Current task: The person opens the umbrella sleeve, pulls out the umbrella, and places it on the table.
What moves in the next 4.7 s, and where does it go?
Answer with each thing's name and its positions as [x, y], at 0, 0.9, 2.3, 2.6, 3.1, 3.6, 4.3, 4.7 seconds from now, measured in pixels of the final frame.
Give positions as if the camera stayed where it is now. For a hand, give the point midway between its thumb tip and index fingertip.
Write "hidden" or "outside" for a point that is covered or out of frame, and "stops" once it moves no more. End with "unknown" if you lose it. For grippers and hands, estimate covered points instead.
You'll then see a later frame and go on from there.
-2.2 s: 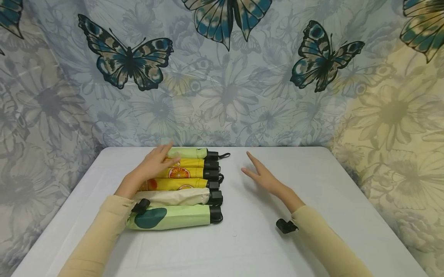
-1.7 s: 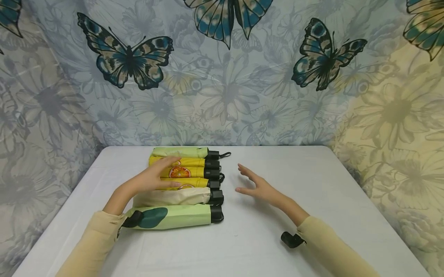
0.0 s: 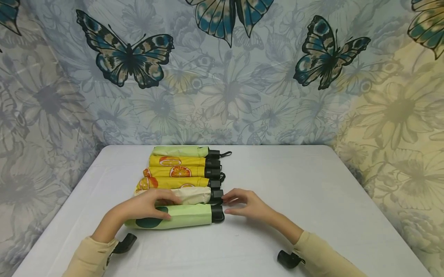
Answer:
black and yellow folded umbrella: [217, 213] [216, 213] [217, 214] [218, 215] [221, 214] [225, 214] [230, 213] [235, 211]
right hand: [230, 207] [220, 213] [220, 213] [223, 213] [228, 212] [238, 210] [250, 207] [256, 206]

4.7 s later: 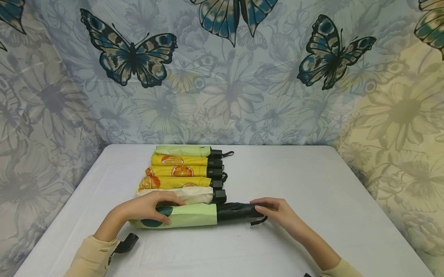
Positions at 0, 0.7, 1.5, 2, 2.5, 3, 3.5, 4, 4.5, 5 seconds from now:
black and yellow folded umbrella: [237, 212] [242, 211] [250, 210] [260, 208] [269, 206] [276, 206] [281, 207] [282, 209] [282, 213] [283, 215]
right hand: [259, 206] [268, 204] [286, 200] [300, 198] [314, 198] [321, 199] [326, 202] [326, 203] [326, 206] [326, 207]

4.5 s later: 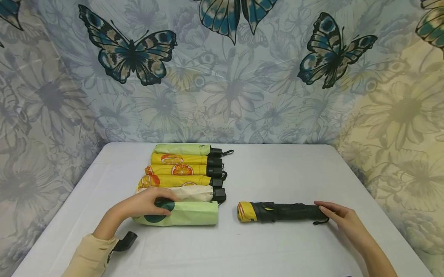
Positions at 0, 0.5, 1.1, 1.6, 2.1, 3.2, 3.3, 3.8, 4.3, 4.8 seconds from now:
left hand: [182, 210] [182, 210] [176, 192] stops
right hand: [325, 205] [325, 206] [324, 205] [325, 199] [301, 188] [248, 178] [245, 178] [233, 184] [226, 189] [223, 192]

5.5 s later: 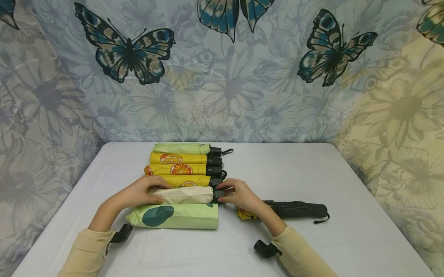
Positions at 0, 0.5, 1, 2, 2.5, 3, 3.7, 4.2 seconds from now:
black and green folded umbrella: [218, 195] [218, 195] [221, 193] [226, 191] [230, 189] [233, 189] [235, 189] [240, 189]
right hand: [223, 196] [222, 197] [222, 194] [237, 189] [245, 187] [249, 185] [251, 184] [258, 183]

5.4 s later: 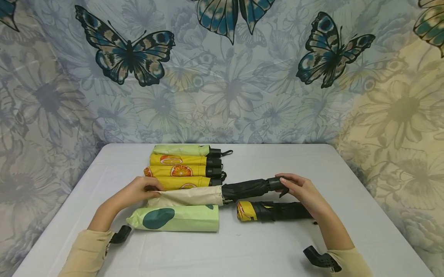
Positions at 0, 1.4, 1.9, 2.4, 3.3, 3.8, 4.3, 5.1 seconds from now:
black and green folded umbrella: [253, 189] [270, 188] [278, 190] [279, 193] [279, 197] stops
left hand: [167, 195] [168, 195] [167, 195] [167, 195] [168, 195] [168, 195] [171, 182] [168, 184]
right hand: [285, 178] [316, 177] [325, 181] [323, 185] [322, 190] stops

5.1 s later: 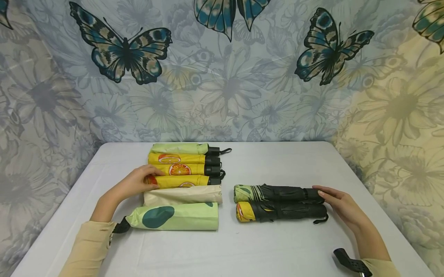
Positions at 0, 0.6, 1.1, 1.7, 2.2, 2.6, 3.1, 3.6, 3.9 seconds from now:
right hand: [323, 190] [323, 191] [320, 179] [288, 165] [266, 165] [250, 169] [231, 175] [223, 177] [220, 178]

